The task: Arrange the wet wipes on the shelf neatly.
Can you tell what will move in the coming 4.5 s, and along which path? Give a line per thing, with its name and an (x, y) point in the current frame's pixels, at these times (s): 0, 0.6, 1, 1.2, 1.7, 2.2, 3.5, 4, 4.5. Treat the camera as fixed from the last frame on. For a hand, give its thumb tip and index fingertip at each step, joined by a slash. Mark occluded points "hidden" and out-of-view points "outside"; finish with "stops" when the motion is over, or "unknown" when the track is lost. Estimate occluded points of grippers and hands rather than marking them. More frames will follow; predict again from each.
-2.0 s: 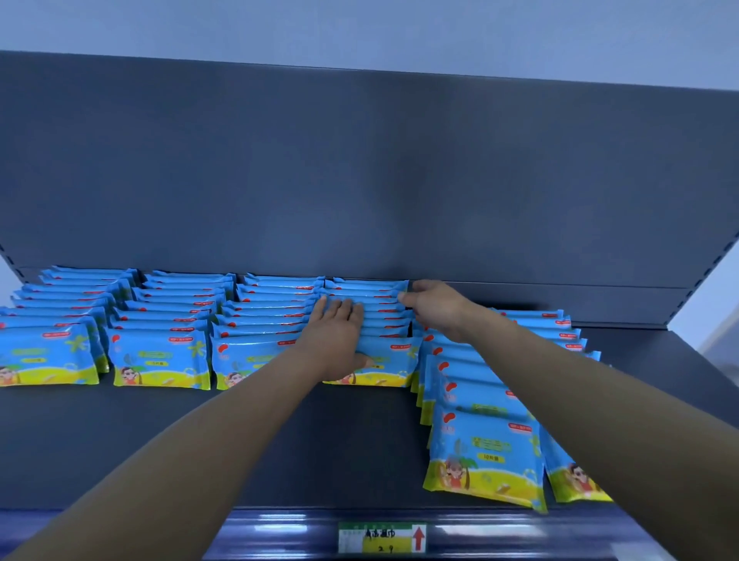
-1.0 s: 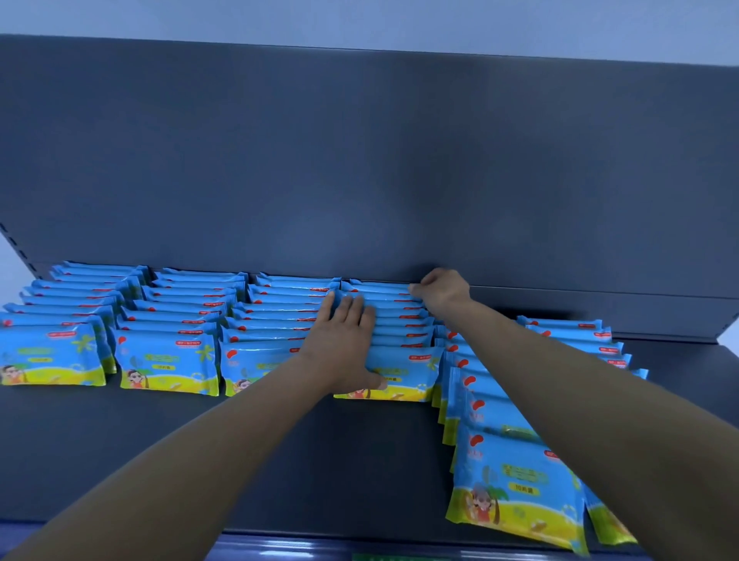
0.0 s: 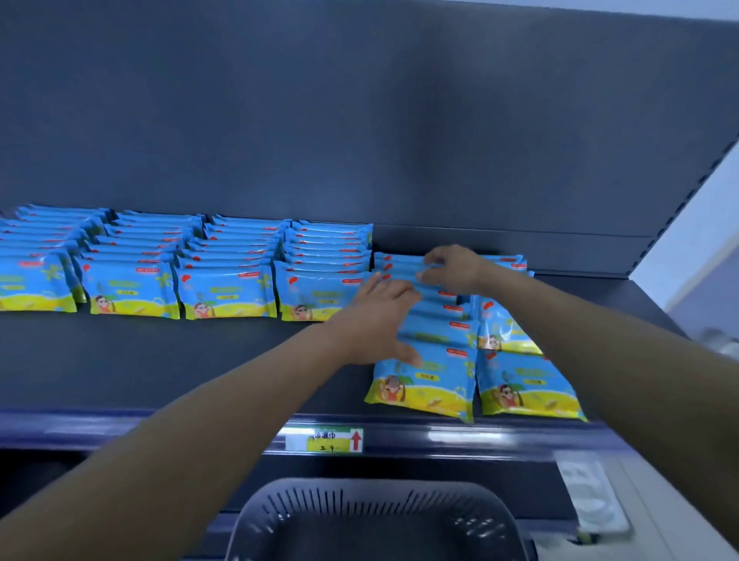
row of blue wet wipe packs: (424, 341) (421, 324) (427, 320) (426, 318) (433, 306) (424, 272) (427, 266) stops
left hand: (425, 356)/(425, 284) (407, 345)/(416, 290) (411, 341)/(415, 283) (415, 339)/(416, 280) (418, 322)/(418, 272) (408, 284)/(401, 248) (421, 286)/(403, 232) (446, 278)/(440, 237) (522, 393)/(507, 312)
right hand: (415, 274)/(425, 258) (411, 254)/(427, 243) (385, 265)/(416, 277) (383, 263)/(419, 273) (406, 264)/(426, 258) (443, 231)/(440, 230) (470, 229)/(461, 234) (488, 254)/(496, 256) (482, 270)/(496, 268)

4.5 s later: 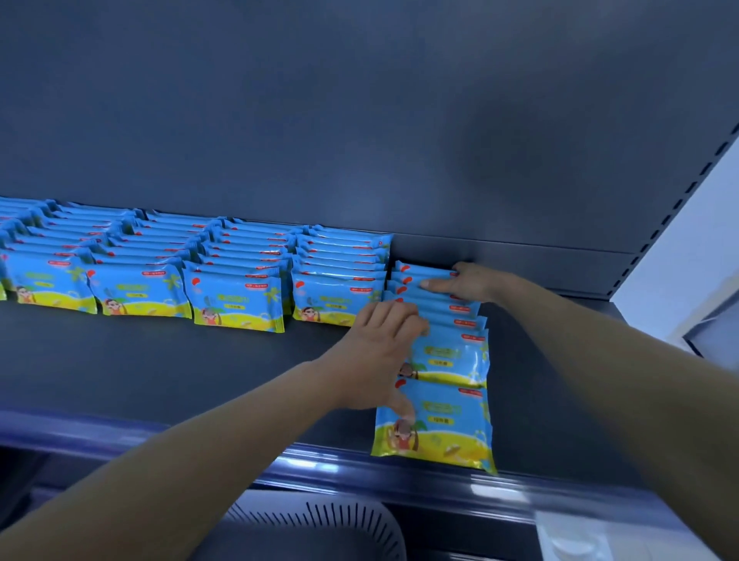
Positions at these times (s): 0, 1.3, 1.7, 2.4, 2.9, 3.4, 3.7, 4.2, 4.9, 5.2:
row of blue wet wipe packs: (439, 356) (442, 290) (439, 292) (431, 291) (432, 289) (431, 290) (431, 291) (435, 290) (431, 288) (429, 289)
left hand: (418, 428)/(421, 331) (436, 319)/(429, 259) (435, 317)/(432, 253) (384, 316)/(367, 241) (417, 320)/(401, 243) (420, 312)/(405, 243) (419, 316)/(406, 245) (435, 312)/(424, 244) (335, 311)/(339, 238) (328, 304)/(331, 239)
right hand: (414, 280)/(446, 279) (468, 244)/(458, 259) (457, 263)/(448, 267) (453, 329)/(460, 264) (450, 269)/(450, 260) (457, 262)/(455, 262) (484, 255)/(470, 257) (478, 247)/(468, 252) (402, 298)/(409, 241) (400, 310)/(400, 248)

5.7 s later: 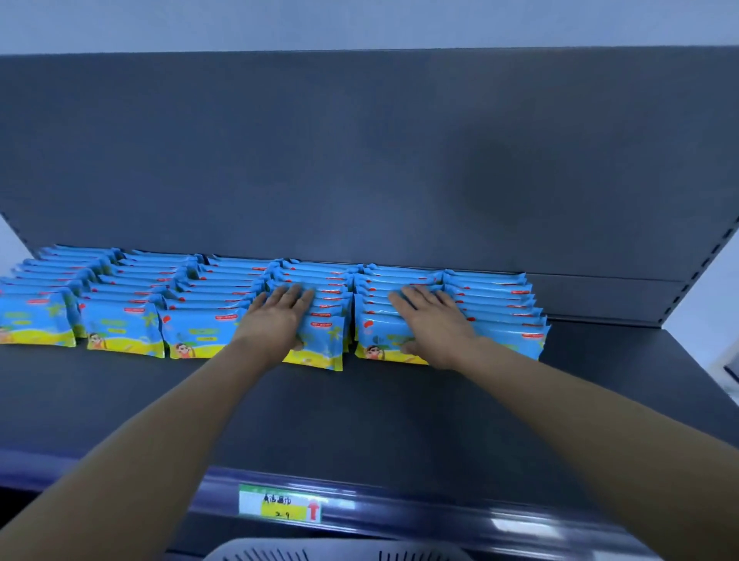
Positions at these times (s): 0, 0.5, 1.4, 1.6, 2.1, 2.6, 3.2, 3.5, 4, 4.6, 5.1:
left hand: (302, 336)/(309, 279) (306, 342)/(306, 278) (307, 345)/(305, 275) (307, 347)/(304, 277) (311, 344)/(307, 273) (312, 355)/(313, 271) (410, 392)/(412, 350) (386, 394)/(398, 366) (395, 349)/(406, 282) (397, 343)/(400, 277) (422, 342)/(397, 276)
right hand: (399, 343)/(390, 287) (358, 283)/(358, 289) (352, 270)/(343, 274) (356, 267)/(343, 276) (382, 250)/(370, 258) (373, 291)/(387, 272) (417, 283)/(426, 268) (435, 328)/(442, 276) (483, 348)/(478, 276) (486, 347)/(475, 283) (489, 348)/(475, 285)

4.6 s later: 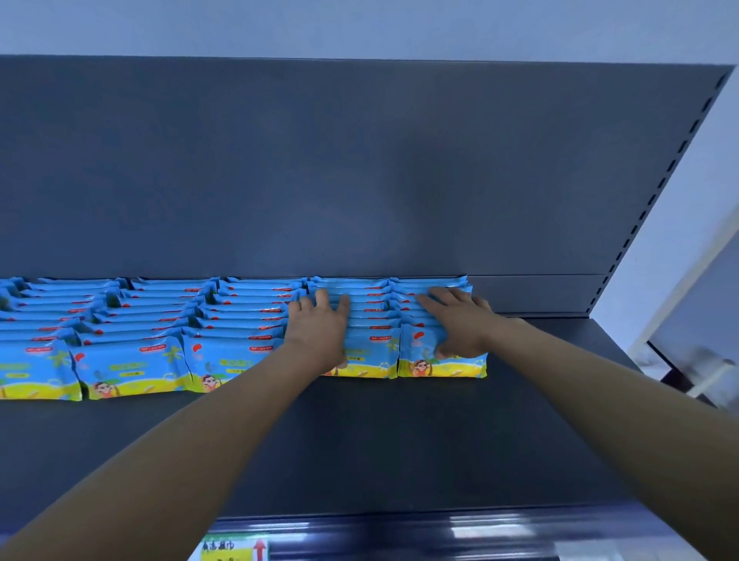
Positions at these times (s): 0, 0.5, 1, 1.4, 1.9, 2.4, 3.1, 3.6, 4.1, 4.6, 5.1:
row of blue wet wipe packs: (354, 329) (353, 329) (352, 330) (349, 329) (348, 329) (349, 331) (346, 333) (345, 333) (345, 333) (341, 339) (341, 339)
left hand: (345, 356)/(344, 289) (369, 354)/(340, 288) (372, 362)/(353, 286) (429, 361)/(397, 296) (430, 353)/(403, 296) (309, 368)/(305, 287) (250, 361)/(253, 299) (259, 374)/(239, 297) (259, 375)/(255, 297) (256, 370)/(240, 298) (246, 373)/(243, 301)
right hand: (432, 353)/(418, 289) (435, 354)/(418, 291) (435, 366)/(432, 286) (457, 353)/(472, 303) (462, 357)/(463, 321) (411, 319)/(415, 281) (367, 346)/(330, 310) (353, 351)/(332, 304) (351, 353)/(331, 305) (289, 314)/(282, 314) (292, 316)/(287, 320)

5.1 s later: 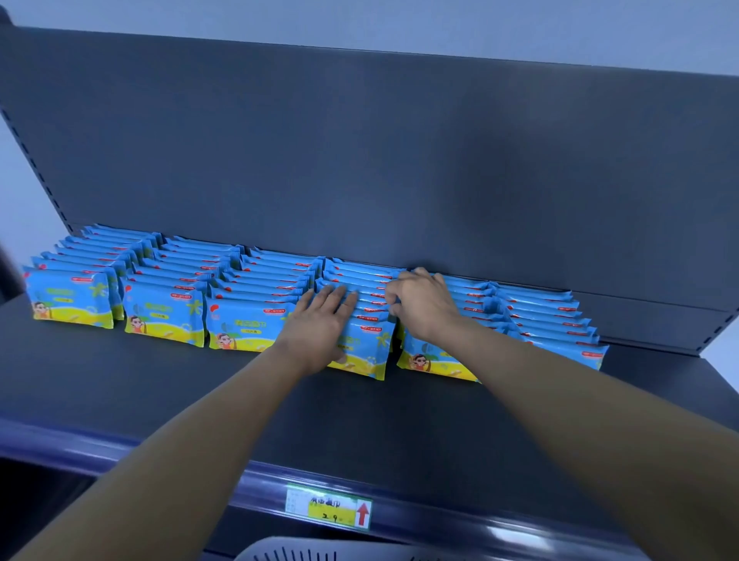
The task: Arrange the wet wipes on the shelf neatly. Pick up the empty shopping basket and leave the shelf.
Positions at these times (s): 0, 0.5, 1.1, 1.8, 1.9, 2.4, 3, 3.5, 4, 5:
row of blue wet wipe packs: (547, 331) (547, 331) (547, 331) (547, 331) (547, 331) (547, 331) (541, 342) stops
left hand: (348, 349)/(355, 281) (346, 345)/(348, 280) (342, 343)/(345, 281) (356, 345)/(372, 284) (362, 358)/(380, 296) (403, 367)/(408, 301) (436, 340)/(449, 296) (431, 341)/(438, 286) (418, 369)/(435, 301) outside
right hand: (397, 303)/(394, 306) (388, 303)/(381, 307) (411, 308)/(393, 306) (446, 344)/(452, 310) (454, 367)/(461, 328) (505, 350)/(510, 317) (491, 343)/(492, 302) (497, 336)/(499, 296) (506, 386)/(516, 325) outside

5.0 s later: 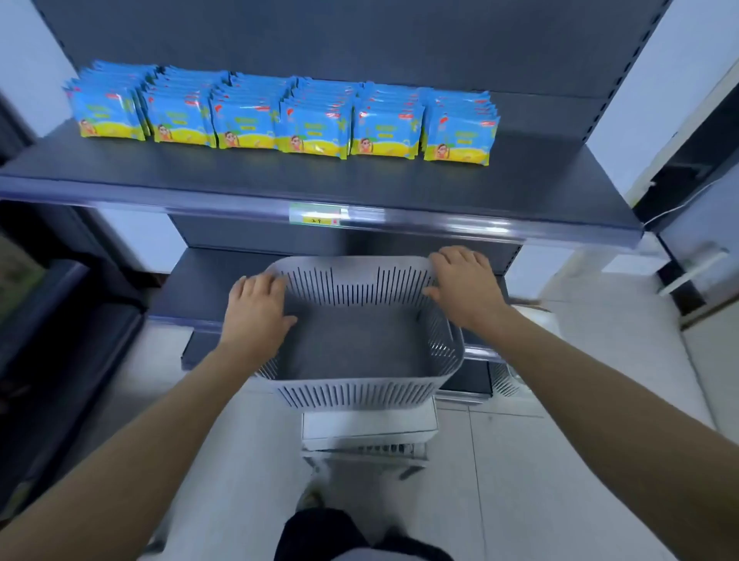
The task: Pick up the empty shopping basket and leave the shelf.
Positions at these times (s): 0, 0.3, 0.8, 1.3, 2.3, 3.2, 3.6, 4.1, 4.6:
gray plastic shopping basket: (358, 333) (358, 333) (363, 337) (394, 366) outside outside hidden hidden outside
left hand: (297, 311)/(283, 272) (288, 330)/(268, 296) (288, 309)/(257, 299) (315, 299)/(314, 307) outside unknown
right hand: (424, 284)/(433, 255) (429, 313)/(442, 284) (441, 297)/(437, 309) (505, 338)/(499, 348) outside unknown

